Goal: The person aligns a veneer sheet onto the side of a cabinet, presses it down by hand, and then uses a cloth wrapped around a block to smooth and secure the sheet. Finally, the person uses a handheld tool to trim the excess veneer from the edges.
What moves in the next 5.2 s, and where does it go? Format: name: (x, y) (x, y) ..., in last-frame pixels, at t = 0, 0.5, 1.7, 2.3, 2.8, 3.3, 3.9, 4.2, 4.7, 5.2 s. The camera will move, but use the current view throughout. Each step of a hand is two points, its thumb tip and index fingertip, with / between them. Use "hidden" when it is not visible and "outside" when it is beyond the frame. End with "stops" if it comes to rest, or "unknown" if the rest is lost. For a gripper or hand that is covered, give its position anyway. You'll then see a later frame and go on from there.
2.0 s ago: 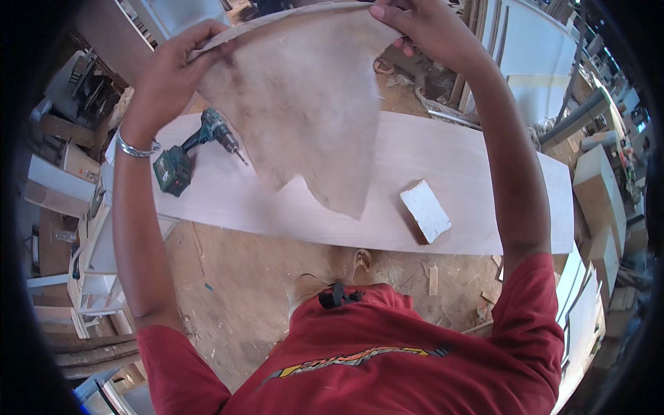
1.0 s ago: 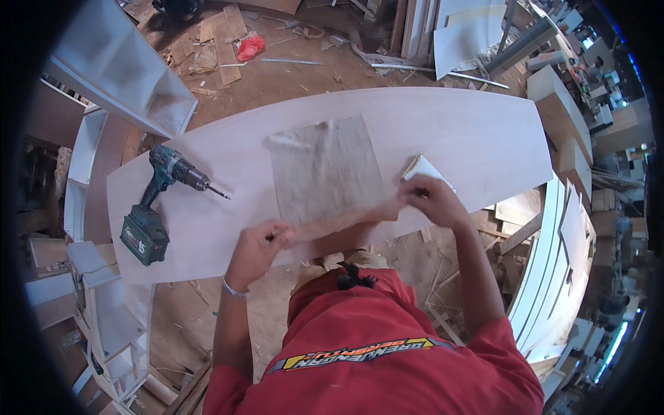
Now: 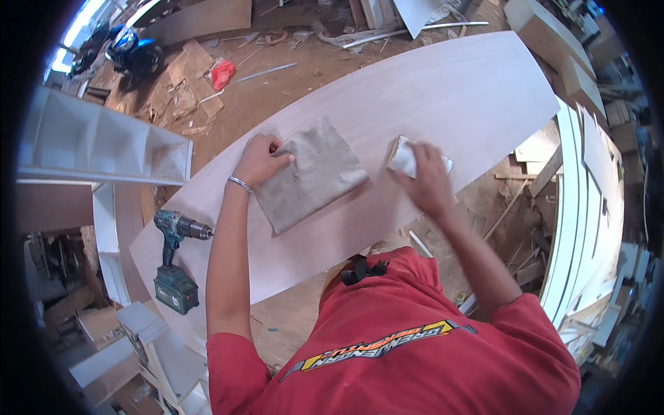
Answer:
beige cloth: (309, 173) (290, 180) (283, 175) (316, 167) (315, 162) (317, 168) (293, 169) (297, 166) (269, 158) (194, 295)
white rectangular block: (413, 160) (348, 173) (313, 165) hidden hidden hidden hidden hidden hidden hidden
left hand: (290, 160)/(278, 147) (276, 222)/(261, 234) (283, 221)/(266, 221) (333, 202)/(326, 191) (332, 193)/(327, 177) (344, 204)/(340, 197) (307, 197)/(294, 195) (311, 178)/(283, 176) (295, 195)/(271, 175) (201, 313)/(185, 304)
right hand: (400, 175)/(410, 148) (339, 165)/(362, 147) (255, 195)/(252, 178) (349, 139)/(352, 129) (336, 138)/(344, 132) (340, 131)/(344, 128) (326, 150)/(318, 141) (318, 165)/(307, 150) (257, 171)/(269, 152) (188, 295)/(183, 277)

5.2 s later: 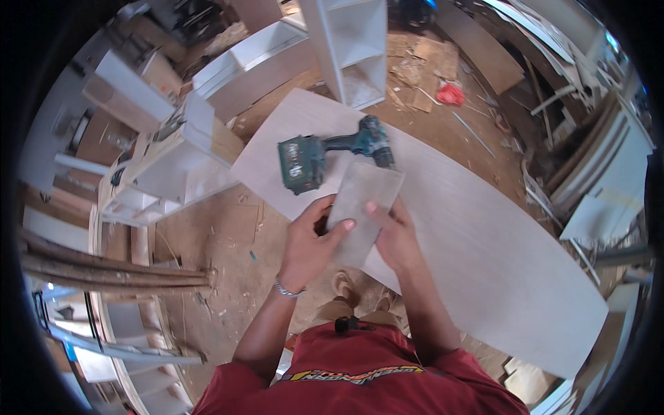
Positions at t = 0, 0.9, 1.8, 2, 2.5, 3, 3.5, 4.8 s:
beige cloth: (362, 207) (183, 151) (234, 71) (230, 44) (212, 48) (183, 69) (145, 95) (135, 83)
left hand: (349, 223)/(337, 197) (174, 178)/(177, 167) (230, 63)/(236, 65) (224, 40)/(230, 41) (202, 51)/(204, 57) (168, 84)/(171, 86) (139, 97)/(141, 100) (131, 89)/(130, 95)
right hand: (366, 203)/(366, 185) (179, 143)/(184, 146) (236, 75)/(241, 69) (229, 48)/(232, 45) (212, 48)/(215, 50) (180, 67)/(181, 73) (145, 97)/(146, 102) (138, 79)/(137, 79)

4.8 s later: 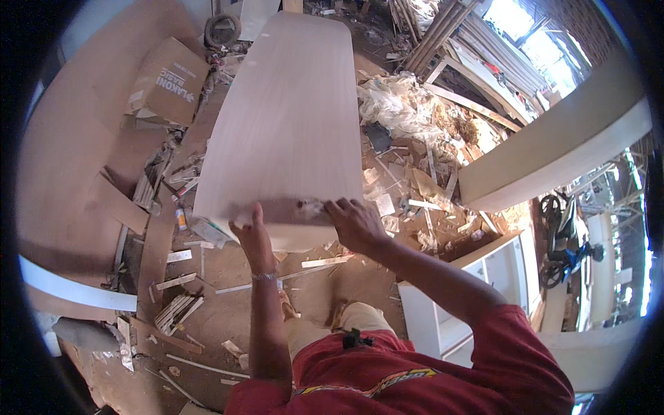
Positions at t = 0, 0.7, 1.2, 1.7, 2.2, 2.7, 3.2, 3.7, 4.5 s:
beige cloth: (309, 211) (323, 60) (347, 243) (247, 229) (226, 185) (371, 242) (328, 203) (332, 43) (341, 40)
left hand: (260, 211)/(234, 219) (246, 216)/(240, 220) (204, 231)/(201, 225) (204, 210)/(213, 201) (200, 213)/(212, 206) (200, 217)/(208, 209) (204, 214)/(201, 209) (149, 286)/(137, 285) (239, 64)/(227, 74)
right hand: (342, 216)/(331, 199) (333, 71)/(322, 59) (368, 222)/(350, 222) (263, 200)/(240, 213) (247, 178)/(223, 185) (381, 220)/(357, 227) (354, 201)/(339, 191) (343, 52)/(339, 43) (354, 43)/(346, 38)

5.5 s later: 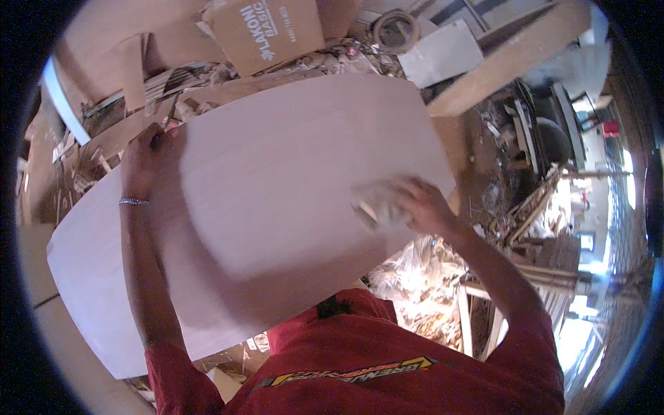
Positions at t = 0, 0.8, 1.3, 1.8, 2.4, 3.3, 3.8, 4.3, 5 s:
beige cloth: (380, 207) (244, 123) (254, 291) (325, 306) (86, 333) (149, 352) (191, 284) (271, 187) hidden
left hand: (174, 130)/(164, 138) (177, 117)/(166, 124) (176, 116)/(171, 115) (62, 276)/(61, 299) (59, 264)/(58, 283) (68, 304)/(70, 302) (68, 324)/(67, 314) (66, 296)/(69, 296) (68, 306)/(73, 307)
right hand: (403, 205)/(383, 181) (286, 120)/(265, 107) (291, 255)/(276, 249) (352, 283)/(332, 277) (117, 276)/(103, 287) (179, 313)/(160, 322) (69, 318)/(68, 319) (324, 168)/(272, 161) (59, 247)/(57, 272)

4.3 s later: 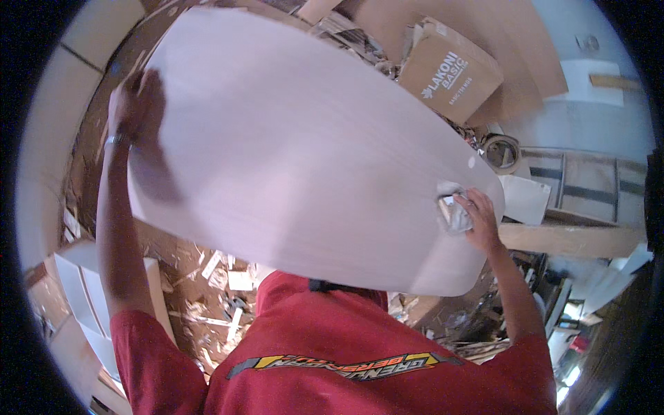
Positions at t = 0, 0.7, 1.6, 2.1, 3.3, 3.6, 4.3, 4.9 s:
beige cloth: (454, 212) (191, 52) (369, 124) (86, 174) hidden hidden hidden hidden
left hand: (152, 72)/(148, 76) (141, 82)/(140, 90) (149, 77)/(148, 92) (108, 98)/(130, 105) (74, 283)/(76, 280) (70, 236)/(73, 237) unknown
right hand: (469, 224)/(457, 198) (223, 32)/(183, 43) (366, 156)/(385, 123) (92, 200)/(96, 180) unknown

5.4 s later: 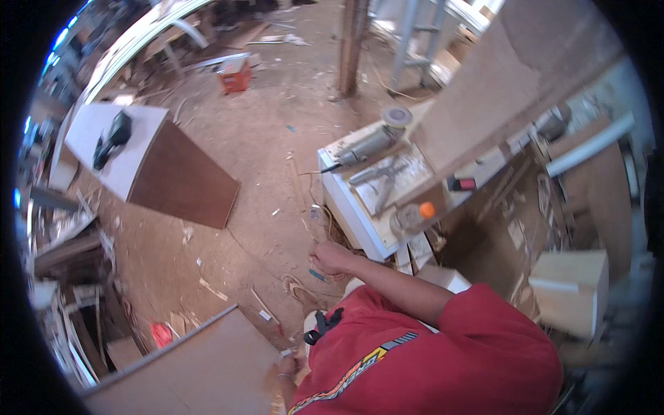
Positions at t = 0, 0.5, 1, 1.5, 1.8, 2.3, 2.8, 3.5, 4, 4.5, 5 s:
small red and black trimming tool: (462, 184) (462, 184) (462, 184) (462, 184) (462, 184) (462, 184) (462, 184) (465, 192) (519, 200) (585, 231) (606, 230)
left hand: (292, 347)/(299, 350) (252, 207)/(255, 207) (320, 191)/(323, 175) (296, 131)/(297, 137) (334, 98)/(335, 104) (323, 172)/(309, 174) (404, 288)/(400, 291) (455, 192)/(453, 180) (517, 209)/(515, 202) (586, 230)/(581, 228) (605, 229)/(604, 228)
right hand: (314, 260)/(320, 261) (306, 251)/(308, 265) (316, 228)/(319, 237) (289, 175)/(290, 182) (286, 183)/(288, 180) (279, 253)/(282, 250) (321, 347)/(315, 349) (399, 359)/(396, 360) (472, 304)/(468, 304) (563, 255)/(560, 253) (605, 229)/(604, 228)

